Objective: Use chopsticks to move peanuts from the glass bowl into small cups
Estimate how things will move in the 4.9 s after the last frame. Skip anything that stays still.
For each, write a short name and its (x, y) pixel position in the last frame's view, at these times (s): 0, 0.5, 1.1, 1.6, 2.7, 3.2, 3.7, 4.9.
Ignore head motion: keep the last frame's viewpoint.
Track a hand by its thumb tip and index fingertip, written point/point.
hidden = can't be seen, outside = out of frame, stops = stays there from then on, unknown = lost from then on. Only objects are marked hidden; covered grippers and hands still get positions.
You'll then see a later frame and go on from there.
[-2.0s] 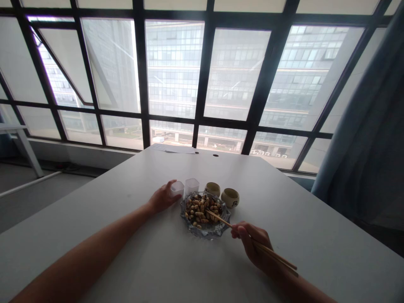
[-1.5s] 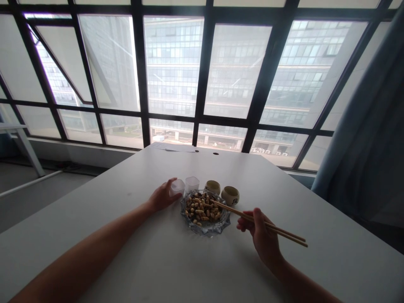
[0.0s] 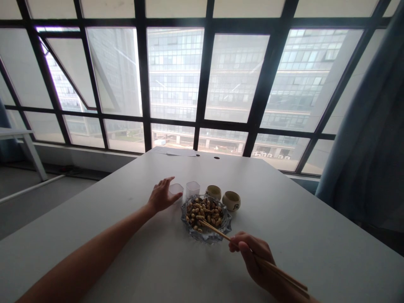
pair of wooden chopsticks: (254, 256) (262, 226) (252, 214) (239, 189) (243, 209) (247, 207) (242, 220) (237, 220)
left hand: (180, 193)/(175, 178) (196, 190)/(193, 177) (194, 191)/(199, 177) (194, 192)/(196, 178) (180, 198)/(175, 183) stops
right hand: (240, 243)/(231, 247) (259, 212)/(247, 220) (247, 200)/(238, 205) (233, 179)/(227, 188) (231, 200)/(230, 212) (238, 196)/(234, 208) (225, 210)/(232, 227) (221, 212)/(226, 221)

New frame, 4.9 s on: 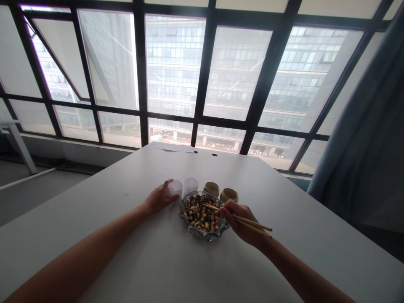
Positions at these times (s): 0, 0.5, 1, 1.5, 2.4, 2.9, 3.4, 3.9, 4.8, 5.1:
pair of wooden chopsticks: (237, 217) (244, 208) (248, 203) (238, 232) (249, 204) (248, 204) (247, 217) (237, 233) (239, 232) (250, 209)
right hand: (220, 209)/(225, 218) (230, 196)/(232, 208) (238, 190)/(235, 201) (221, 221)/(224, 223) (238, 191)/(234, 201) (236, 191)/(234, 201) (228, 203)/(228, 213) (220, 221)/(221, 225) (224, 218)/(223, 223) (236, 195)/(232, 205)

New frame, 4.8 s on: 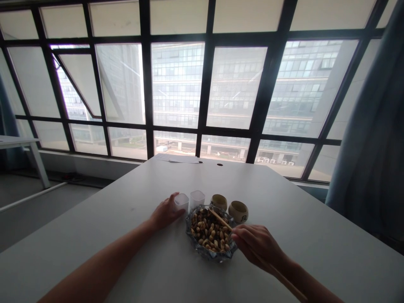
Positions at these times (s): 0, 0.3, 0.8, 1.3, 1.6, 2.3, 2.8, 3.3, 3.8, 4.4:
pair of wooden chopsticks: (251, 252) (261, 226) (259, 221) (257, 221) (256, 222) (256, 222) (264, 218) (246, 210) (252, 202) (258, 222)
small translucent plastic cup: (197, 199) (197, 199) (197, 199) (197, 199) (197, 199) (199, 196) (200, 190) (201, 196) (197, 197) (197, 199)
left hand: (182, 210)/(179, 194) (182, 210)/(180, 194) (181, 210)/(179, 194) (181, 209)/(177, 192) (179, 208)/(177, 191) (204, 201)/(198, 186) (199, 199)/(203, 182) (203, 203)/(203, 186) (202, 200)/(199, 188) (186, 202)/(182, 188)
right hand: (233, 236)/(234, 241) (245, 210)/(242, 221) (246, 207)/(243, 216) (245, 206)/(242, 216) (244, 208)/(241, 217) (245, 208)/(241, 218) (253, 202)/(248, 211) (231, 196)/(230, 208) (238, 189)/(236, 207) (250, 207)/(244, 222)

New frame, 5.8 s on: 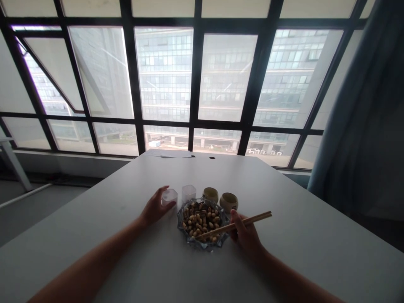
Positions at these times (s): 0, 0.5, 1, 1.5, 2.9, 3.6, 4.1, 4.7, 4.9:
pair of wooden chopsticks: (235, 226) (241, 219) (239, 222) (247, 216) (258, 229) (260, 254) (264, 242) (264, 231) (264, 238)
right hand: (233, 209)/(232, 226) (238, 204)/(235, 219) (220, 217)/(227, 232) (230, 206)/(232, 218) (255, 215)/(248, 226) (242, 241)/(237, 244) (250, 225)/(244, 233) (258, 216)/(249, 226) (254, 221)/(246, 229)

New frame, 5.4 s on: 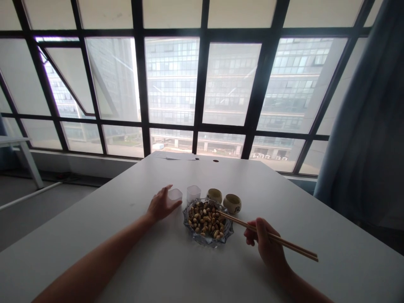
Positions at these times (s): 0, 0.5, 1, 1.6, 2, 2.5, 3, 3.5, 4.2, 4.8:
pair of wooden chopsticks: (267, 234) (266, 233) (261, 212) (247, 198) (245, 204) (242, 208) (238, 214) (243, 213) stops
left hand: (179, 200)/(173, 186) (199, 195)/(196, 179) (195, 195)/(198, 179) (198, 195)/(197, 183) (188, 190)/(185, 185) (182, 201)/(176, 189) stops
right hand: (257, 218)/(249, 227) (256, 217)/(248, 225) (251, 198)/(243, 205) (237, 186)/(234, 204) (233, 194)/(232, 206) (227, 201)/(233, 214) (222, 210)/(228, 223) (224, 210)/(233, 223) stops

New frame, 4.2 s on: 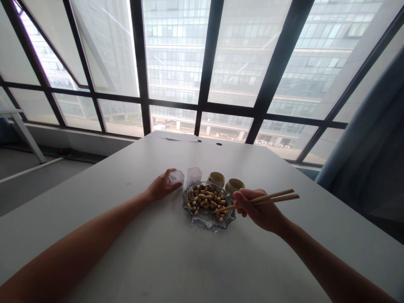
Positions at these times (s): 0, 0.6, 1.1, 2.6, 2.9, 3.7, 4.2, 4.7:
pair of wooden chopsticks: (256, 202) (254, 203) (251, 202) (253, 201) (253, 200) (254, 200) (254, 198) (265, 184)
right hand: (234, 196)/(239, 213) (232, 196)/(238, 210) (230, 193)/(236, 210) (232, 194)/(240, 209) (233, 194)/(239, 208) (236, 189)/(238, 205) (238, 187)/(240, 202) (266, 167)/(258, 182)

